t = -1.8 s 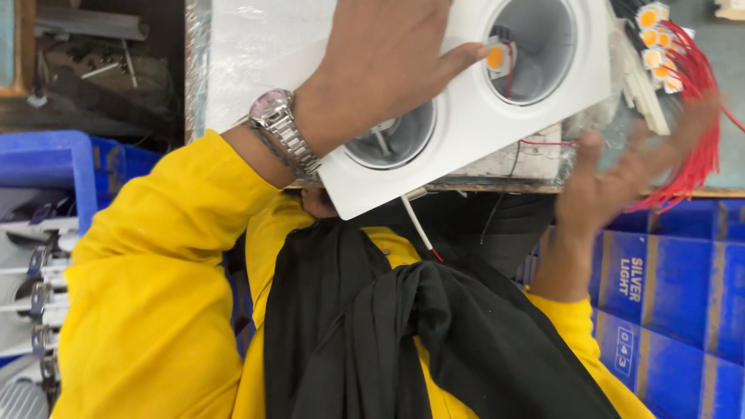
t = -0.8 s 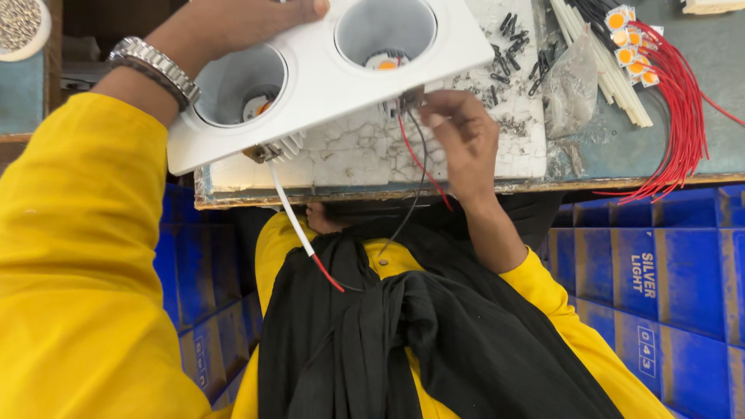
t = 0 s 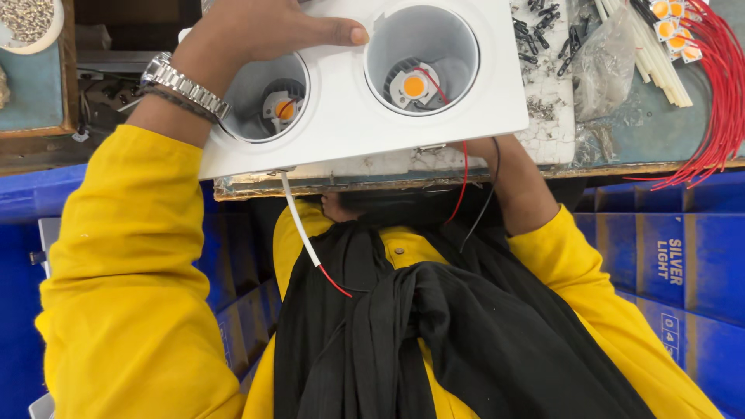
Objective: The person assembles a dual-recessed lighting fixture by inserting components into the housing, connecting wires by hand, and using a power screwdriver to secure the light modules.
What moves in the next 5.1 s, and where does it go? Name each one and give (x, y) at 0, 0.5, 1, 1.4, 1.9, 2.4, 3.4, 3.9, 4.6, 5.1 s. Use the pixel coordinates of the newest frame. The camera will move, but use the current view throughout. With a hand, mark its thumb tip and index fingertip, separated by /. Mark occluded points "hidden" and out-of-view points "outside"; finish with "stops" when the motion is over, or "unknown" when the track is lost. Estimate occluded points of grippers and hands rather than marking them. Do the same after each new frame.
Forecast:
white dual recessed light housing: (340, 79) (336, 70) (357, 119) (365, 117) (364, 72) (358, 53) (390, 41) stops
orange LED chip with red and black wires: (414, 86) (415, 78) (423, 111) (428, 112) (422, 96) hidden hidden hidden hidden hidden
white wire sleeve tube: hidden hidden hidden hidden hidden hidden hidden hidden (688, 64) (602, 175)
left hand: (353, 41)/(312, 21) (350, 29)/(310, 14) (371, 86)/(337, 26) (396, 80)/(361, 20) (349, 160)/(358, 85) (347, 75)/(347, 41) (476, 173)/(477, 181) (498, 190)/(496, 190) (518, 143)/(520, 143) (515, 142)/(514, 132)
right hand: (428, 117)/(433, 81) (470, 123)/(479, 94) (474, 152)/(481, 142) (474, 163)/(468, 152) (472, 140)/(465, 136) (498, 169)/(491, 174) (543, 249)/(539, 240) unknown

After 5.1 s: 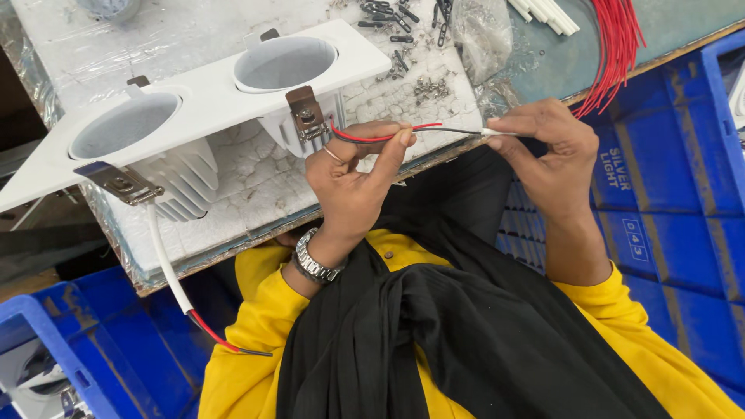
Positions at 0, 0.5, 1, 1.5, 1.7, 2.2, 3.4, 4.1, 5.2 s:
white dual recessed light housing: (207, 102) (207, 102) (207, 102) (207, 102) (207, 102) (207, 102) (207, 102) (227, 110) (247, 117)
white wire sleeve tube: (512, 133) (495, 136) (493, 137) (492, 136) (493, 141) (514, 139) (485, 95) hidden hidden
left hand: (402, 139)/(396, 129) (417, 151)/(414, 140) (413, 149)/(413, 141) (412, 143)/(410, 133) (416, 149)/(416, 141) (386, 110)/(432, 95) unknown
right hand: (490, 140)/(498, 121) (477, 142)/(481, 125) (473, 142)/(476, 125) (471, 146)/(473, 127) (473, 147)/(472, 130) (490, 139)/(495, 123) (374, 99)/(380, 100) (400, 132)/(407, 128) (390, 136)/(387, 147)

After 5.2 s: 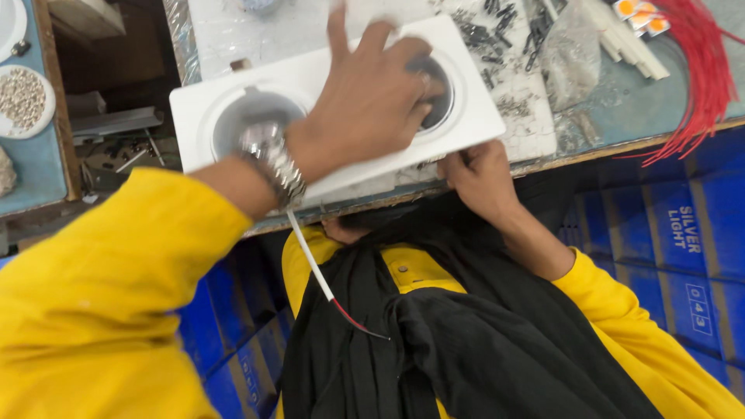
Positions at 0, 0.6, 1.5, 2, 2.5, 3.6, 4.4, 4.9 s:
white dual recessed light housing: (332, 116) (333, 123) (311, 140) (296, 130) (321, 131) (317, 139) (338, 126) (359, 130)
orange LED chip with red and black wires: hidden hidden hidden (380, 122) hidden hidden hidden (414, 123)
white wire sleeve tube: hidden (459, 170) (493, 198) (469, 194) (478, 197) (497, 210) (494, 198) (509, 201)
left hand: (418, 114)/(429, 100) (394, 123)/(403, 127) (385, 118)/(404, 120) (388, 199)/(373, 104) (411, 118)/(412, 117) (402, 121)/(400, 123) (402, 126)/(405, 126) (247, 184)/(235, 151)
right hand: (449, 153)/(443, 163) (461, 176)/(454, 176) (545, 240)/(536, 242) (509, 89)/(505, 52) (422, 78)/(418, 28) (529, 238)/(522, 248) (444, 46)/outside (436, 86)/(427, 21)

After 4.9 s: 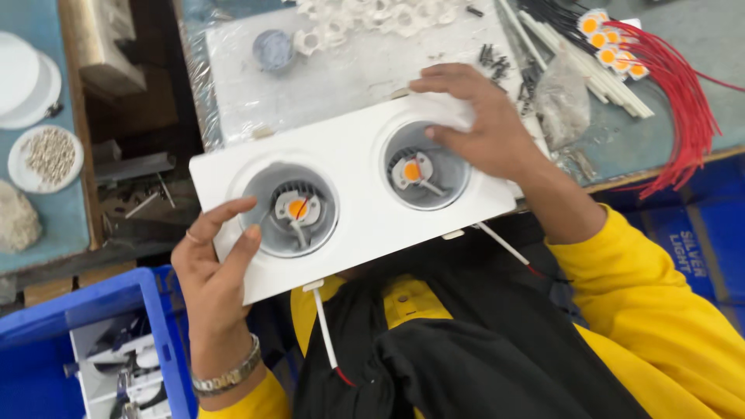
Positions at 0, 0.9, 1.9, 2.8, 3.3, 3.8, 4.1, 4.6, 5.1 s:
white dual recessed light housing: (359, 189) (356, 175) (375, 157) (374, 155) (372, 160) (376, 161) stops
white wire sleeve tube: (503, 243) (458, 258) (500, 207) (503, 203) (505, 206) (513, 206) (514, 210) (498, 216) (510, 229)
left hand: (259, 233)/(248, 203) (311, 257)/(280, 214) (331, 266)/(310, 210) (331, 251)/(318, 200) (343, 261)/(320, 204) (348, 259)/(324, 205) (346, 261)/(321, 208) (341, 263)/(313, 215) (344, 261)/(312, 219)
right hand: (431, 137)/(419, 85) (333, 209)/(304, 185) (345, 207)/(340, 206) (338, 206)/(327, 196) (339, 204)/(342, 183) (344, 213)/(362, 177) (342, 209)/(355, 172) (350, 229)/(345, 181) (356, 280)/(348, 194)

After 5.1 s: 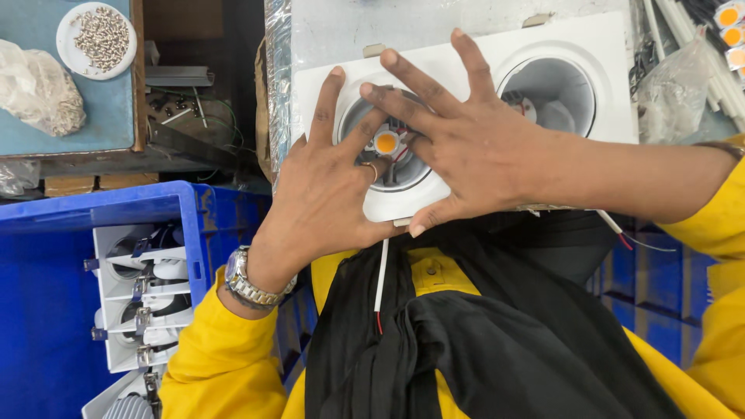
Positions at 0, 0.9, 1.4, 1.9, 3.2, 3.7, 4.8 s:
white dual recessed light housing: (466, 119) (467, 131) (466, 126) (452, 123) (398, 121) (400, 125) (405, 126)
orange LED chip with red and black wires: hidden (518, 125) (520, 120) (506, 117) (459, 147) (459, 149) (468, 154)
white wire sleeve tube: (609, 221) hidden hidden (588, 210) (499, 262) (490, 261) (505, 265)
left hand: (406, 215)/(377, 163) (397, 222)/(374, 171) (399, 223)/(377, 174) (397, 220)/(374, 171) (435, 194)/(443, 172) (435, 190)/(455, 171) (438, 204)/(468, 173)
right hand: (416, 238)/(420, 145) (422, 214)/(406, 177) (431, 228)/(406, 159) (666, 121)/outside (478, 178)/(475, 157) (488, 185)/(487, 158) (504, 162)/(495, 139)

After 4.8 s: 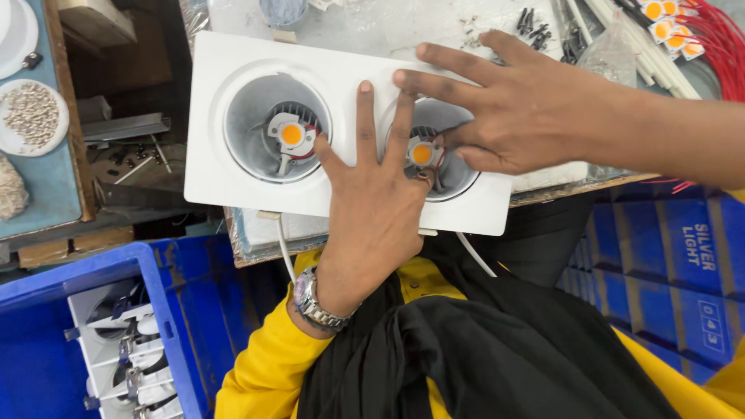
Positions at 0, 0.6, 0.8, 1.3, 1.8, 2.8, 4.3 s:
white dual recessed light housing: (355, 137) (354, 132) (356, 137) (353, 139) (347, 149) (337, 159) (365, 151)
white wire sleeve tube: (475, 255) (472, 253) (475, 261) hidden hidden (505, 264) (511, 261)
small black wire clamp: hidden hidden hidden hidden hidden (568, 79) (449, 209)
left hand: (402, 206)/(424, 172) (411, 200)/(418, 169) (413, 197)/(410, 182) (415, 218)/(397, 200) (395, 204)/(390, 207) (394, 211)/(424, 189) (439, 205)/(435, 202)
right hand: (455, 156)/(445, 135) (441, 235)/(452, 157) (428, 245)/(447, 165) (415, 249)/(439, 178) (422, 249)/(438, 174) (566, 80)/(566, 68) (462, 209)/(460, 196)

